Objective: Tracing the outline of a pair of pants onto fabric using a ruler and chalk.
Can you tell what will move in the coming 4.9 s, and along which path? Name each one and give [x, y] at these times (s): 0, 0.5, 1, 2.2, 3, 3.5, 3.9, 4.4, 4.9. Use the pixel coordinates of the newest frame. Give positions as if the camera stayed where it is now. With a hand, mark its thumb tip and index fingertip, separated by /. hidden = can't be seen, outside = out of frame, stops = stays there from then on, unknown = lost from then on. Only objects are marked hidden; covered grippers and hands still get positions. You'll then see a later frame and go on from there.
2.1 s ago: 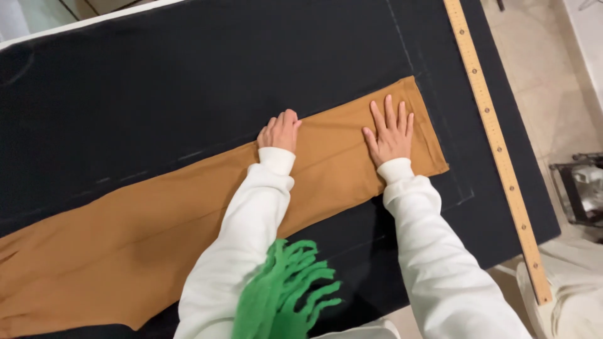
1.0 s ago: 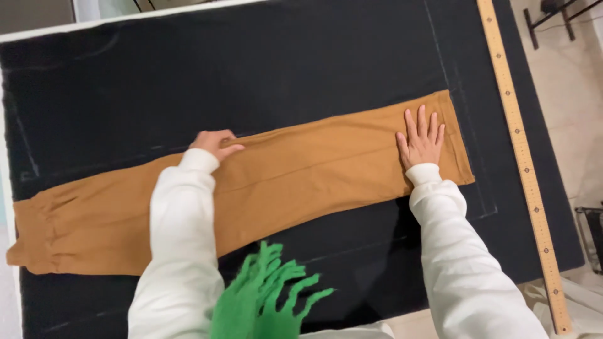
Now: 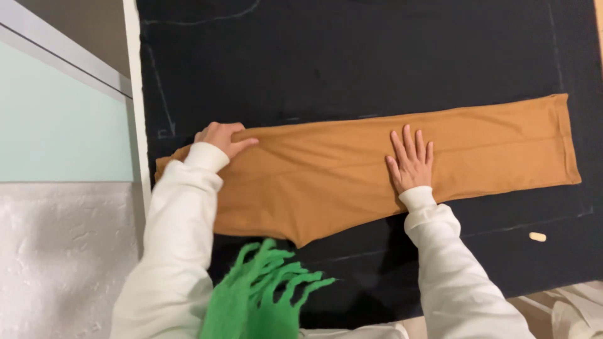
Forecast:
tan-orange pants: [349, 169] [359, 170] [355, 168] [341, 167] [361, 167] [357, 167] [353, 168] [340, 170] [337, 173]
left hand: [261, 148]/[246, 134] [193, 157]/[178, 155] [187, 181]/[156, 173] [189, 173]/[153, 164] [189, 174]/[151, 168] [170, 173]/[148, 165] [176, 161]/[146, 158] [179, 197]/[146, 183] [186, 233]/[179, 228]
right hand: [386, 158]/[393, 133] [387, 158]/[393, 134] [383, 153]/[389, 130] [393, 127]/[392, 105] unknown

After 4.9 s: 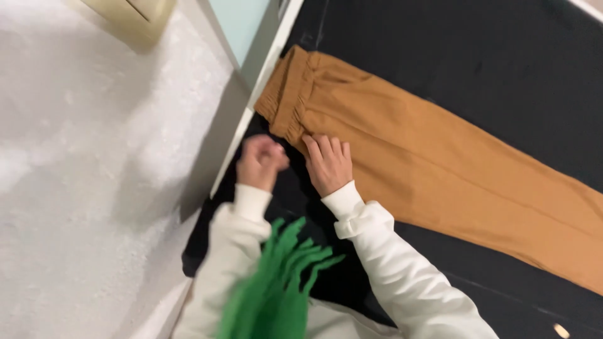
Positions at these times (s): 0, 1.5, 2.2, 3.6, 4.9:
tan-orange pants: [443, 171] [435, 166] [438, 161] [431, 161] [430, 152]
small cream tailor's chalk: [561, 331] [561, 331] [569, 331] hidden [331, 61]
left hand: [276, 145]/[267, 136] [365, 216]/[374, 211] [352, 210]/[348, 210] [314, 184]/[314, 178] [295, 146]/[278, 136]
right hand: [305, 160]/[304, 137] [381, 283]/[381, 275] [561, 334]/[575, 326] outside [313, 61]/[323, 47]

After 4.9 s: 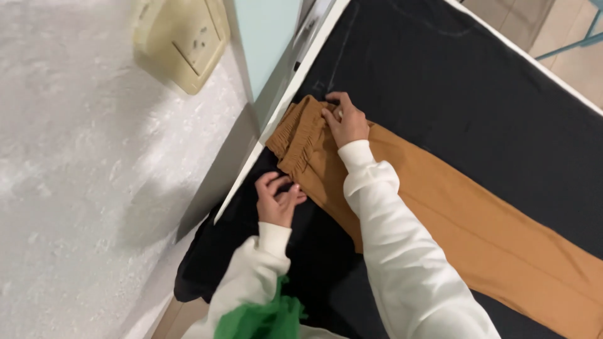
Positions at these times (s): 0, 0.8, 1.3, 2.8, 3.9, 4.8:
tan-orange pants: [424, 202] [425, 208] [419, 210] [418, 209] [418, 201] [447, 212]
left hand: [299, 187]/[283, 175] [290, 187]/[284, 201] [302, 163]/[293, 162] [277, 192]/[258, 200] [286, 186]/[265, 166] [311, 194]/[309, 185]
right hand: [322, 111]/[332, 100] [299, 117]/[316, 106] [300, 115]/[316, 105] [298, 114]/[316, 104] [413, 210]/[414, 208] outside

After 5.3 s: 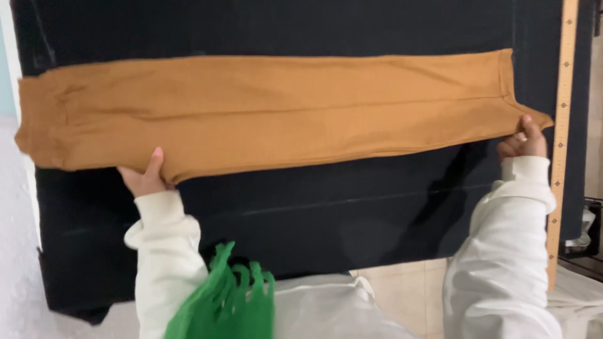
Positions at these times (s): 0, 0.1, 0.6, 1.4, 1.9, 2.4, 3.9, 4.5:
tan-orange pants: [269, 112] [273, 110] [268, 125] [265, 127] [268, 138] [270, 137] [283, 138] [282, 143]
left hand: [162, 151]/[121, 138] [156, 153]/[111, 136] [164, 182]/[129, 169] [126, 177]/[102, 165] [83, 176]/[65, 174] [71, 163]/[49, 155] [65, 106]/[52, 103] [64, 127]/[52, 126]
right hand: [529, 118]/[525, 130] [543, 112]/[539, 120] [499, 142]/[496, 149] [501, 140]/[508, 148] [490, 107]/[503, 115] [507, 92]/[522, 94] [514, 82]/[518, 79] [511, 83]/[515, 79]

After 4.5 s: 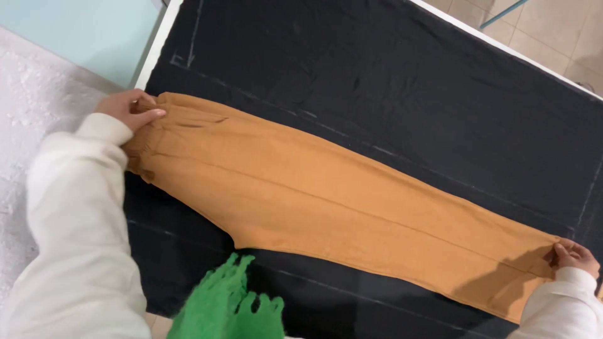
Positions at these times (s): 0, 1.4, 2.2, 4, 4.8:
tan-orange pants: [334, 204] [336, 205] [337, 205] [325, 197] [325, 192]
left hand: [162, 111]/[150, 103] [160, 95]/[152, 87] [165, 85]/[158, 82] [154, 96]/[155, 88] [442, 183]/[435, 176]
right hand: [555, 243]/[559, 240] [552, 243]/[558, 241] [554, 244]/[564, 242] [579, 244]/[593, 246] [522, 265]/[526, 263]

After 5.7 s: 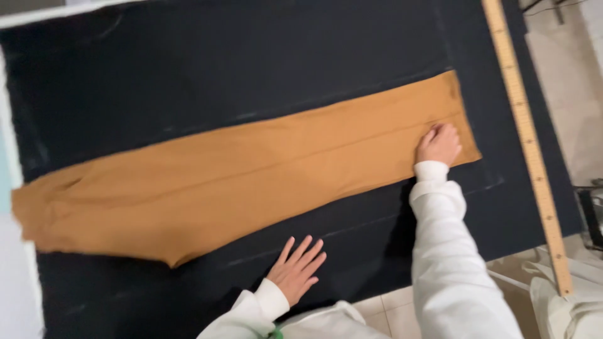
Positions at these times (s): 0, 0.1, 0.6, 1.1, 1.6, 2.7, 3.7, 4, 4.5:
small cream tailor's chalk: hidden hidden hidden hidden [367, 235] [375, 226] stops
left hand: [316, 279]/[323, 252] [305, 303]/[312, 279] outside/[197, 330] [135, 331]/outside [83, 287]/[95, 303] [85, 281]/[98, 299] [87, 281]/[99, 297] [86, 282]/[98, 299] [91, 280]/[100, 300]
right hand: [431, 129]/[435, 128] [431, 131]/[435, 130] [436, 154]/[434, 152] [360, 228]/[361, 223] [362, 229]/[362, 226] [369, 221]/[374, 216] [370, 225]/[375, 220] stops

